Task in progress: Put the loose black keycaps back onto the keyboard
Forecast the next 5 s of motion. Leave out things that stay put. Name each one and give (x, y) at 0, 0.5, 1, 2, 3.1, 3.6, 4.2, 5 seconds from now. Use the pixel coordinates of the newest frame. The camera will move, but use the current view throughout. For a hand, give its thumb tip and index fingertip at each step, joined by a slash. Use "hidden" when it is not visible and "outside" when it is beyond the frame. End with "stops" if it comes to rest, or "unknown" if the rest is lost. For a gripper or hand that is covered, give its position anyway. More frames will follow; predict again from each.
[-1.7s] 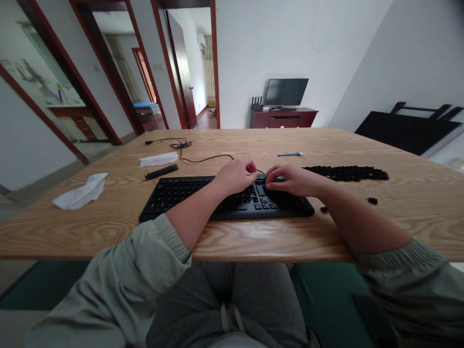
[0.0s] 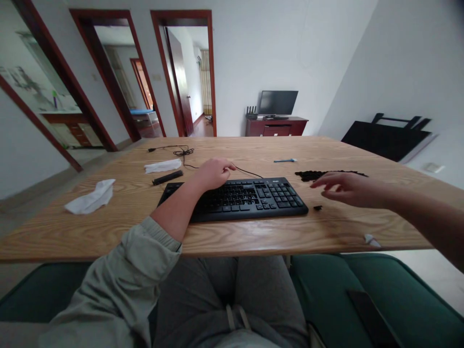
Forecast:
black keycap: (318, 208) (287, 181) (260, 176) (258, 179) (257, 185) hidden hidden hidden
left hand: (227, 171)/(237, 171) (233, 177)/(239, 176) (259, 180)/(258, 180) (258, 178)/(256, 173) (255, 183)/(256, 183) (256, 185)/(259, 185) (259, 186)/(260, 186) (242, 176)/(245, 176)
right hand: (318, 192)/(310, 190) (290, 184)/(286, 184) (264, 181)/(261, 177) (262, 184)/(256, 180) (258, 187)/(258, 188) (261, 188)/(257, 187) (260, 185)/(261, 189) (260, 186)/(261, 187)

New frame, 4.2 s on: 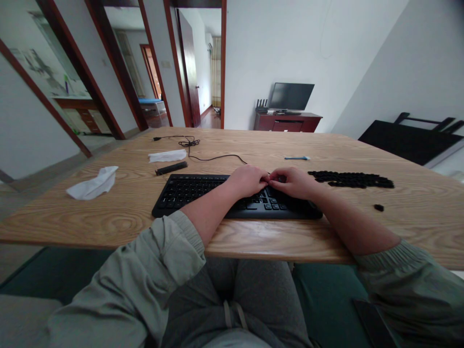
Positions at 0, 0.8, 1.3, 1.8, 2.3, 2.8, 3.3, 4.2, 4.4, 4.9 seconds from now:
black keycap: (378, 208) (378, 208) (378, 208) (378, 208) (378, 208) (378, 208) (358, 194) (330, 181) (297, 161) (275, 165)
left hand: (267, 182)/(269, 183) (250, 171)/(253, 171) (240, 167)/(242, 168) (236, 169)/(238, 169) (235, 169)/(238, 169) (204, 156)/(205, 155) (200, 157)/(200, 156) (178, 152)/(179, 150) (179, 153)/(180, 152) (186, 158)/(185, 157)
right hand: (269, 182)/(269, 186) (269, 183)/(270, 185) (266, 184)/(272, 186) (267, 187)/(276, 185) (262, 182)/(273, 171) (375, 196)/(370, 196) (354, 197)/(351, 197) (329, 184)/(327, 183) (295, 164)/(291, 163) (278, 168)/(273, 166)

